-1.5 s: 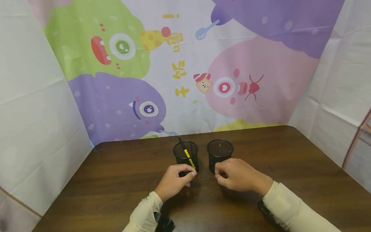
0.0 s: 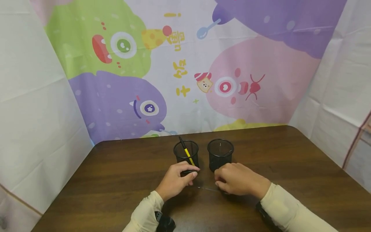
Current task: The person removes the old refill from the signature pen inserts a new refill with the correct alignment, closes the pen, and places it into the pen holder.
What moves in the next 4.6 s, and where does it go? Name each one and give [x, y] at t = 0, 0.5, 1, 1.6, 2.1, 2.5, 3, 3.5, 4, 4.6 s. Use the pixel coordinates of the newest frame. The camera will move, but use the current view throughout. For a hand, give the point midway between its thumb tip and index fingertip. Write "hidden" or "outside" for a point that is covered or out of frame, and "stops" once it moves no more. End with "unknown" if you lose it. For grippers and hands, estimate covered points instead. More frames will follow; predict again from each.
right hand: [214, 180] [213, 176] [212, 169] [211, 162] [208, 154] [208, 148] [209, 147] [211, 146] stops

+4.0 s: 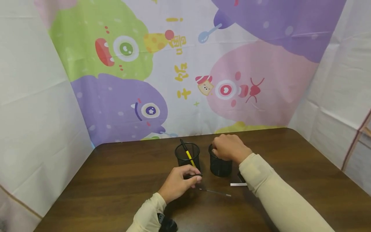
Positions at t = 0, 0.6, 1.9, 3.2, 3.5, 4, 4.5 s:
thin pen refill: hidden hidden hidden [221, 149] [221, 149] [223, 141] [227, 142]
right hand: [213, 150] [214, 149] [215, 147] [214, 138] [216, 137] [219, 132] [225, 131]

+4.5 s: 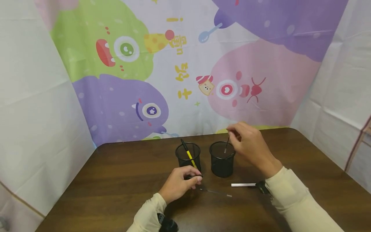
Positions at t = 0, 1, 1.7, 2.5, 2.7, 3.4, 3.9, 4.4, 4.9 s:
thin pen refill: [227, 142] [228, 147] [227, 150] [226, 153] [226, 154] [223, 150] [221, 154] [221, 157] [220, 160]
right hand: [225, 131] [226, 137] [223, 140] [222, 143] [221, 143] [217, 148] [214, 151] [213, 154] [211, 158]

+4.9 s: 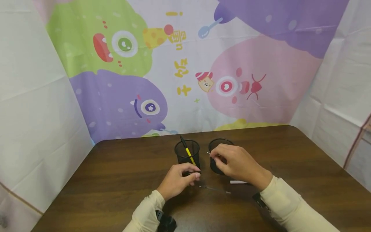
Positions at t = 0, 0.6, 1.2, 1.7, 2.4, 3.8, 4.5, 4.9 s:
black pen grip section: [191, 173] [191, 173] [191, 172] [190, 171] [191, 172] [191, 173] [186, 169] [184, 168]
thin pen refill: [220, 158] [219, 162] [218, 165] [217, 167] [215, 172] [209, 171] [203, 167] [202, 166]
left hand: [198, 170] [198, 170] [197, 170] [197, 169] [197, 169] [199, 171] [193, 165] [193, 165]
right hand: [210, 155] [208, 159] [207, 162] [206, 165] [203, 170] [198, 171] [206, 166] [207, 165]

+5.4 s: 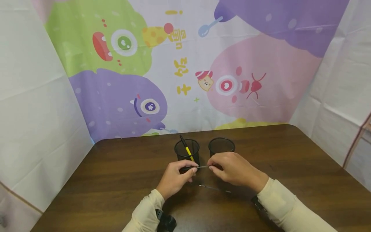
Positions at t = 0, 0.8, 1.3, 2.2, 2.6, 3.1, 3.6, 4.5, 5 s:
right hand: [206, 165] [203, 168] [203, 168] [203, 168] [209, 168] [219, 167] [230, 175] [231, 174] [226, 172]

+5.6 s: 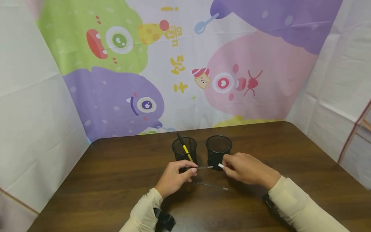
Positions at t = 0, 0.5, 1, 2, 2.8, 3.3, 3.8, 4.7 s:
white pen barrel: [228, 170] [227, 170] [225, 168] [220, 167] [216, 168] [210, 167] stops
right hand: [221, 167] [220, 166] [218, 164] [213, 165] [209, 166] [203, 166] stops

